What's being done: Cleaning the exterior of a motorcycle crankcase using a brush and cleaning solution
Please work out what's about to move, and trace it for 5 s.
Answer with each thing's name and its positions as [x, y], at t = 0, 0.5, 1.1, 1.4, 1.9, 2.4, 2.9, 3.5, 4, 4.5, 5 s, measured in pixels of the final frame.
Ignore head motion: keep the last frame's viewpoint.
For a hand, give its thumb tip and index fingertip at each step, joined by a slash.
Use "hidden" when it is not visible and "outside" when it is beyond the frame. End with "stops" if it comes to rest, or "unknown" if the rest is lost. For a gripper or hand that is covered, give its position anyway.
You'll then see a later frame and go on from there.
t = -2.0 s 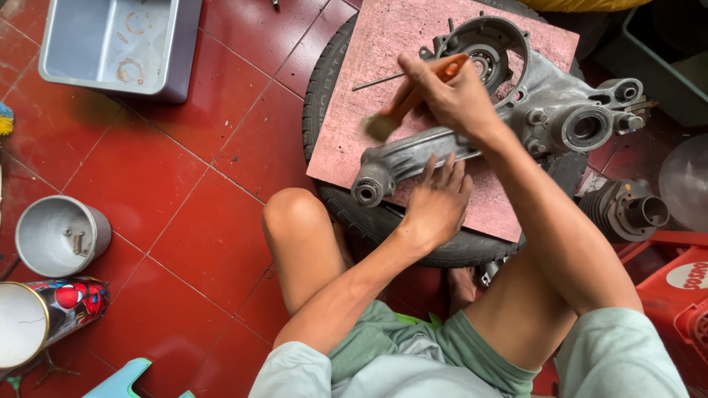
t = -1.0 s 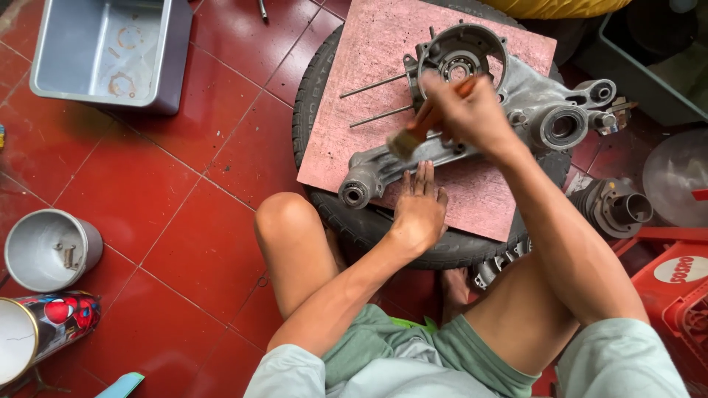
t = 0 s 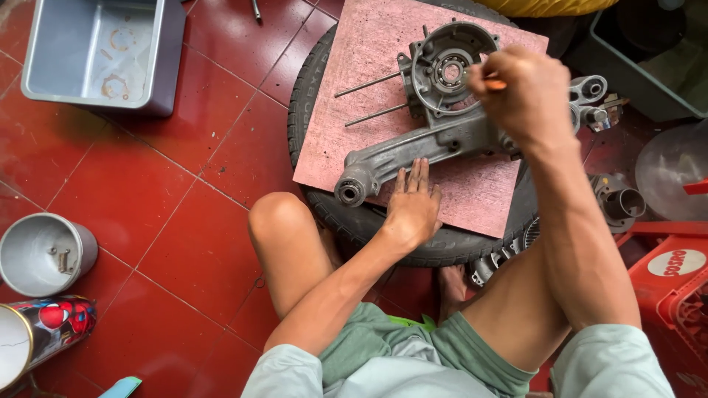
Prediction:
orange-handled paintbrush: [489, 85] [441, 109] [423, 107] [435, 110] [447, 68] [481, 36] [470, 36] [462, 60] [450, 57] [477, 50] [452, 128]
left hand: [437, 215]/[429, 190] [438, 219]/[430, 191] [442, 216]/[436, 178] [419, 185]/[420, 169] [437, 189]/[418, 147] [439, 187]/[422, 144] [441, 186]/[423, 147] [438, 190]/[427, 153] [444, 193]/[433, 158] [440, 217]/[443, 188] [437, 215]/[442, 207]
right hand: [473, 70]/[484, 83] [438, 99]/[441, 104] [415, 96]/[421, 115] [427, 89]/[439, 115] [454, 35]/[444, 72] [508, 1]/[476, 35] [479, 8]/[459, 34] [472, 44]/[449, 62] [476, 37]/[447, 64] [493, 22]/[461, 62] [445, 127]/[456, 136]

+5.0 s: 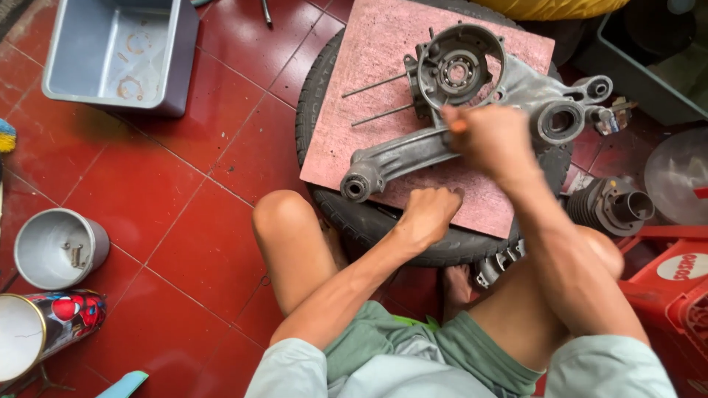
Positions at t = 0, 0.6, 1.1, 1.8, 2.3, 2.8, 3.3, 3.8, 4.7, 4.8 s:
orange-handled paintbrush: [457, 128] [457, 129] [466, 133] [474, 127] [442, 151] [433, 171] [465, 98] [399, 138] [443, 66] [430, 73]
left hand: [441, 215]/[447, 208] [441, 238]/[452, 220] [439, 240]/[441, 226] [434, 240]/[433, 230] [436, 239]/[441, 223] [444, 230]/[450, 217] [458, 198]/[458, 161] [447, 204]/[450, 167] [443, 186]/[441, 151] [444, 188]/[442, 153]
right hand: [450, 127]/[461, 136] [467, 117]/[444, 134] [461, 111]/[445, 148] [476, 104]/[454, 135] [429, 124]/[422, 157] [440, 135]/[421, 170] [461, 85]/[449, 104] [397, 141]/[392, 135] [446, 58]/[446, 51] [434, 71]/[431, 67]

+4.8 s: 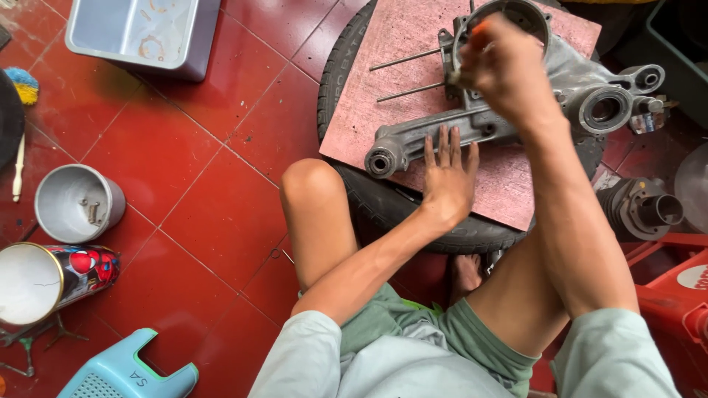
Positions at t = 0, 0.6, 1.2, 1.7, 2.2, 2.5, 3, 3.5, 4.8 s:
orange-handled paintbrush: [469, 53] [397, 81] [438, 55] [424, 88] [511, 74] [450, 88] [455, 94] [468, 86] [475, 134]
left hand: [467, 179]/[468, 142] [476, 205]/[478, 161] [472, 198]/[479, 165] [470, 196]/[473, 166] [481, 207]/[474, 164] [479, 206]/[473, 166] [478, 210]/[472, 168] [477, 209]/[472, 167] [480, 231]/[486, 229]
right hand: [473, 51]/[471, 46] [400, 74]/[400, 75] [426, 68]/[423, 58] [425, 97]/[413, 88] [509, 87]/[503, 71] [462, 93]/[446, 86] [466, 104]/[447, 94] [468, 100]/[458, 91] [477, 130]/[476, 118]

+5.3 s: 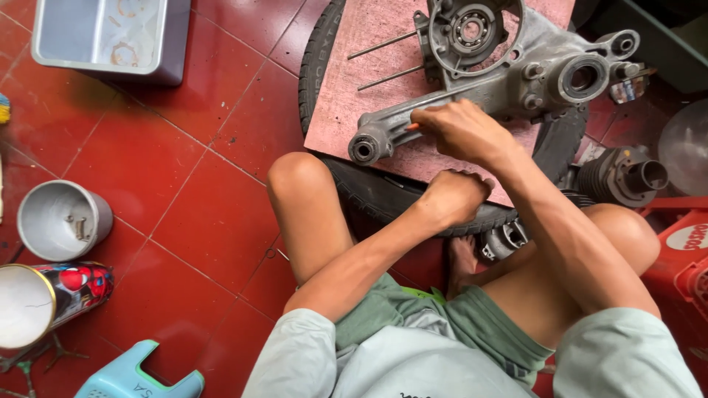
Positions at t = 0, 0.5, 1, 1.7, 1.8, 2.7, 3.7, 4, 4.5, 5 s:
orange-handled paintbrush: [418, 126] [438, 112] [471, 75] [430, 92] [465, 61] [449, 96] [695, 61] [527, 133] [504, 138] [466, 170]
left hand: [469, 201]/[477, 189] [467, 191]/[468, 173] [462, 221]/[453, 205] [493, 193]/[490, 164] [491, 191]/[488, 162] [494, 166]/[491, 134] [476, 115]/[476, 110] [461, 115]/[458, 86] [443, 107]/[449, 89] [463, 94]/[473, 84]
right hand: [439, 134]/[426, 122] [443, 117]/[431, 110] [451, 82]/[451, 73] [428, 80]/[429, 74] [463, 49]/[459, 48] [434, 90]/[432, 88] outside [530, 134]/[528, 119] [489, 157]/[489, 144] [474, 185]/[467, 175]

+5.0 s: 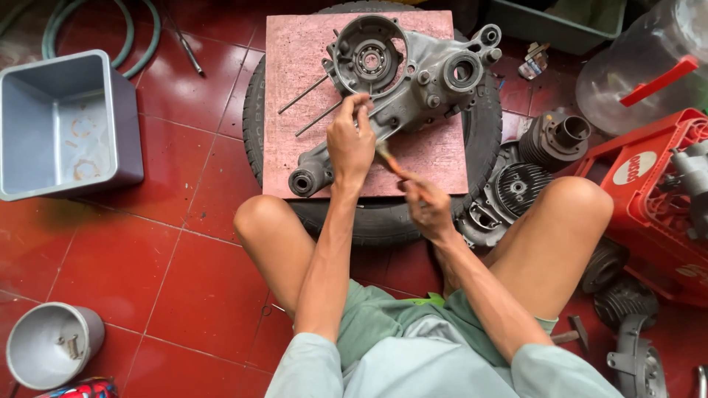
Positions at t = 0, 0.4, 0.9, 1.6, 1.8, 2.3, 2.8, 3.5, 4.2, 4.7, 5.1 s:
orange-handled paintbrush: [398, 171] [430, 157] [421, 155] [387, 181] [370, 190] [375, 191] [379, 186] [358, 215] [328, 224] [348, 211] [372, 153]
left hand: [370, 111]/[374, 101] [396, 156]/[390, 146] [399, 174]/[397, 168] [346, 179]/[370, 161] [337, 178]/[365, 166] [308, 188]/[334, 181] [302, 189]/[319, 181] [279, 190]/[283, 170] [262, 190]/[276, 168] [275, 188]/[285, 159] [279, 185]/[287, 160]
right hand: [409, 182]/[401, 176] [444, 165]/[442, 155] [421, 166]/[419, 157] [385, 207]/[381, 192] [376, 206]/[370, 188] [378, 204]/[375, 189] [372, 207]/[367, 192] [362, 231]/[358, 209] [335, 243]/[329, 223] [357, 227]/[352, 207] [380, 178]/[370, 167]

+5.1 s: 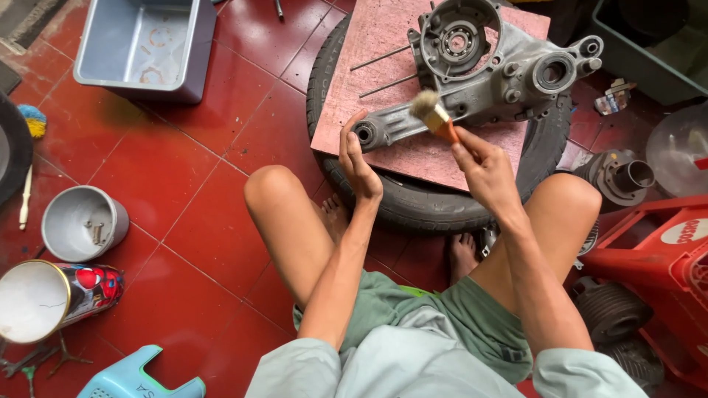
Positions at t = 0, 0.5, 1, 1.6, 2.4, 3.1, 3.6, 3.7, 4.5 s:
orange-handled paintbrush: [448, 133] [439, 146] [429, 152] [430, 152] [420, 86] [397, 87] [418, 78] [427, 83] [433, 93]
left hand: [351, 134]/[365, 113] [349, 135]/[363, 113] [350, 135]/[363, 112] [350, 134]/[364, 112] [339, 141]/[356, 122] stops
right hand: [448, 159]/[440, 146] [449, 162]/[439, 147] [442, 158]/[430, 147] [446, 154]/[432, 148] [425, 88]/[417, 82] [408, 83]/[391, 77] [428, 79]/[413, 81] [435, 85]/[422, 86] [437, 107]/[424, 96]

